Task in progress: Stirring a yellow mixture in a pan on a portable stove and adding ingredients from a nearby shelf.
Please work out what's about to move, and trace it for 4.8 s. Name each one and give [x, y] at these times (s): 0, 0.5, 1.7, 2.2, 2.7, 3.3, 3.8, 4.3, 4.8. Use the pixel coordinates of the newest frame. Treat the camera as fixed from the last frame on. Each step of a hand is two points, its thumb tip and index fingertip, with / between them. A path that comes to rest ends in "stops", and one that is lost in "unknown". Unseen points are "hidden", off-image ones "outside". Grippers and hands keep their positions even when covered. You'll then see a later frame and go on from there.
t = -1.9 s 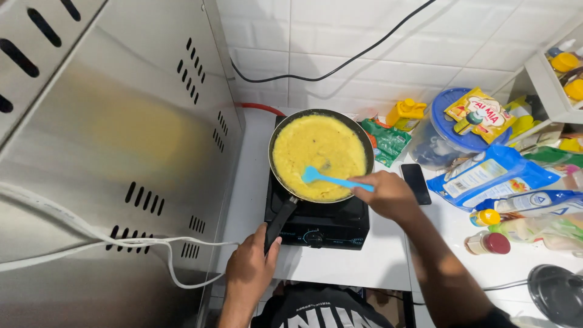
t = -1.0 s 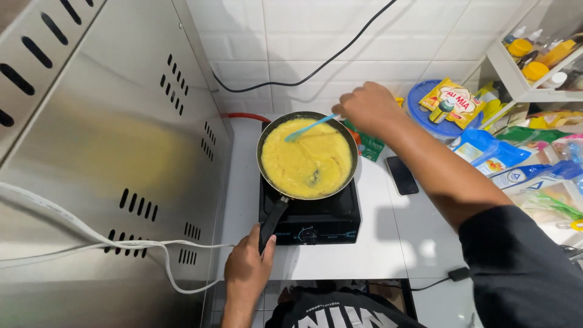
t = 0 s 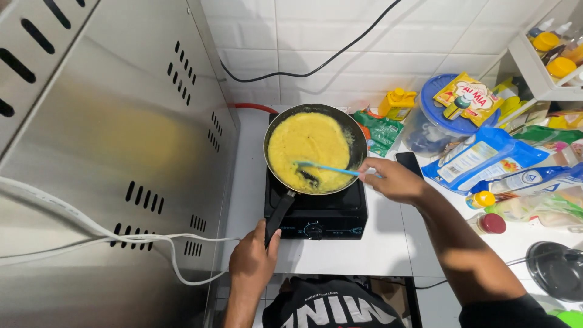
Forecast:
blue silicone spatula: [328, 169] [347, 180] [357, 160] [342, 149] [330, 165] [338, 160] [346, 163] [334, 163] [337, 177]
left hand: [279, 234]/[265, 222] [280, 234]/[265, 222] [266, 261]/[250, 242] unknown
right hand: [361, 176]/[364, 181] [369, 186]/[367, 185] [371, 166]/[370, 163] [356, 158]/[354, 152] [351, 168]/[345, 164] [355, 170]/[357, 170] [364, 179]/[364, 173] [347, 170]/[346, 165] [354, 179]/[351, 173]

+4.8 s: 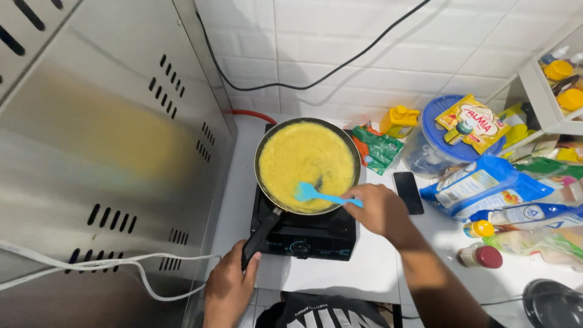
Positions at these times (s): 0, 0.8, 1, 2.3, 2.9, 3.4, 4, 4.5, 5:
blue silicone spatula: [328, 198] [322, 183] [326, 169] [331, 115] [352, 199] [318, 162] [320, 176] [318, 188] [325, 187]
left hand: [257, 255]/[248, 246] [243, 265]/[230, 244] [248, 256]/[234, 228] [262, 249]/[250, 246] [264, 251]/[252, 244] [265, 251]/[249, 240] [264, 251]/[251, 243] [262, 247]/[248, 236] [260, 255]/[245, 242]
right hand: [345, 201]/[343, 194] [345, 186]/[341, 183] [347, 179]/[341, 169] [351, 93]/[354, 92] [366, 210]/[367, 204] [342, 174]/[347, 179] [338, 184]/[338, 181] [338, 192]/[338, 187] [348, 190]/[347, 187]

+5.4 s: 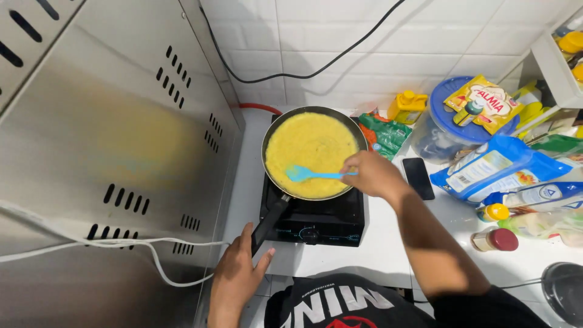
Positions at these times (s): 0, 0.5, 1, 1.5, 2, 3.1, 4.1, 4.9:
blue silicone spatula: [321, 175] [347, 179] [353, 166] [343, 144] [305, 158] [326, 182] [324, 181] [358, 176]
left hand: [273, 252]/[251, 225] [276, 249]/[253, 216] [277, 242]/[255, 211] [272, 239]/[255, 219] [271, 240]/[256, 224] stops
right hand: [343, 175]/[344, 174] [365, 182]/[364, 177] [367, 178]/[363, 172] [369, 152]/[361, 147] [329, 158]/[326, 156] [351, 180]/[345, 176] [347, 181]/[341, 176] [380, 179]/[374, 172]

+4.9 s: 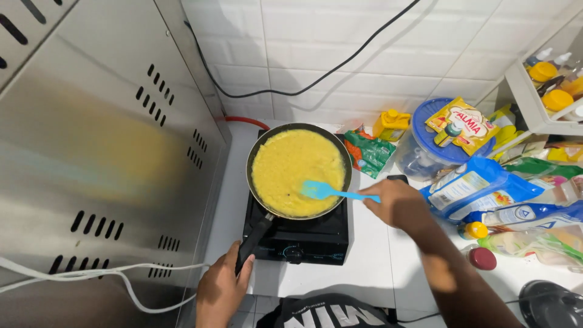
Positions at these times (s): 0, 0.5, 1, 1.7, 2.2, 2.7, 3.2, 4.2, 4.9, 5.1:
blue silicone spatula: [341, 193] [353, 171] [305, 179] [300, 166] [310, 193] [332, 167] [337, 134] [308, 174] [303, 191] [324, 174]
right hand: [363, 196]/[357, 189] [363, 181]/[359, 175] [323, 179]/[317, 175] [315, 170]/[311, 164] [334, 191]/[327, 186] [367, 163]/[352, 162] [368, 139]/[359, 132] [336, 180]/[343, 191] [323, 189]/[323, 191] [339, 176]/[338, 183]

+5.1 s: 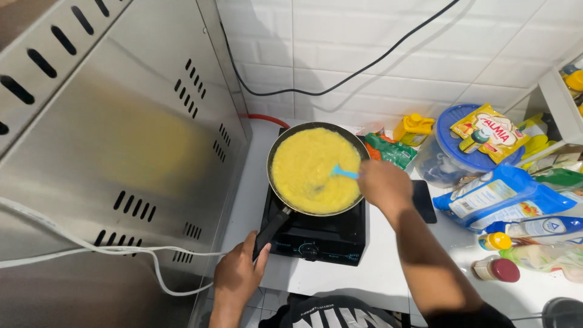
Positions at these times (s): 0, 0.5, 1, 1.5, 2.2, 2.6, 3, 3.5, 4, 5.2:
blue silicone spatula: [346, 174] [331, 171] [343, 185] [350, 166] [342, 178] [278, 191] [286, 125] [377, 140] [349, 217] [367, 174]
left hand: [268, 249]/[255, 232] [266, 254]/[250, 236] [267, 253]/[249, 231] [270, 249]/[250, 223] [262, 254]/[247, 233] [266, 254]/[252, 241] [267, 254]/[253, 251] [264, 255]/[248, 251] [261, 254]/[248, 243] [256, 252]/[245, 238]
right hand: [362, 177]/[360, 184] [347, 176]/[347, 174] [364, 185]/[362, 188] [371, 174]/[364, 179] [392, 175]/[379, 183] [277, 161]/[275, 176] [293, 104]/[289, 94] [395, 127]/[409, 135] [365, 229]/[372, 226] [378, 186]/[380, 182]

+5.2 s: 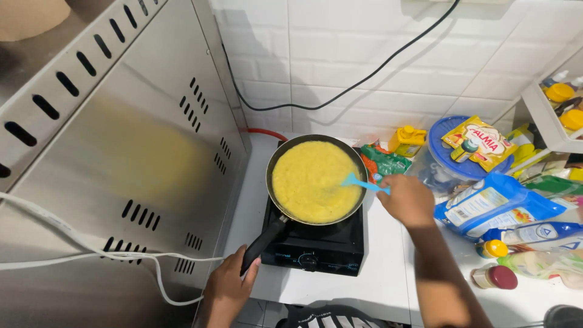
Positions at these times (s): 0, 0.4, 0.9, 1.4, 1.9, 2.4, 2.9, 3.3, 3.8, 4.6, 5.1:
blue silicone spatula: [364, 184] [360, 190] [346, 185] [326, 197] [329, 202] [334, 208] [349, 209] [334, 206] [358, 205] [336, 206] [360, 216]
left hand: [258, 263]/[247, 249] [252, 269]/[242, 253] [254, 263]/[243, 242] [242, 267]/[248, 270] [254, 267]/[239, 246] [255, 269]/[240, 248] [265, 271]/[245, 242] [265, 262]/[248, 238] [263, 257]/[254, 243] [266, 267]/[253, 237] [265, 261]/[256, 233]
right hand: [376, 195]/[378, 191] [372, 199]/[374, 194] [357, 196]/[358, 191] [343, 206]/[342, 200] [347, 209]/[347, 205] [354, 214]/[352, 208] [370, 213]/[366, 209] [356, 211]/[352, 205] [377, 210]/[372, 204] [357, 213]/[350, 207] [381, 222]/[373, 212]

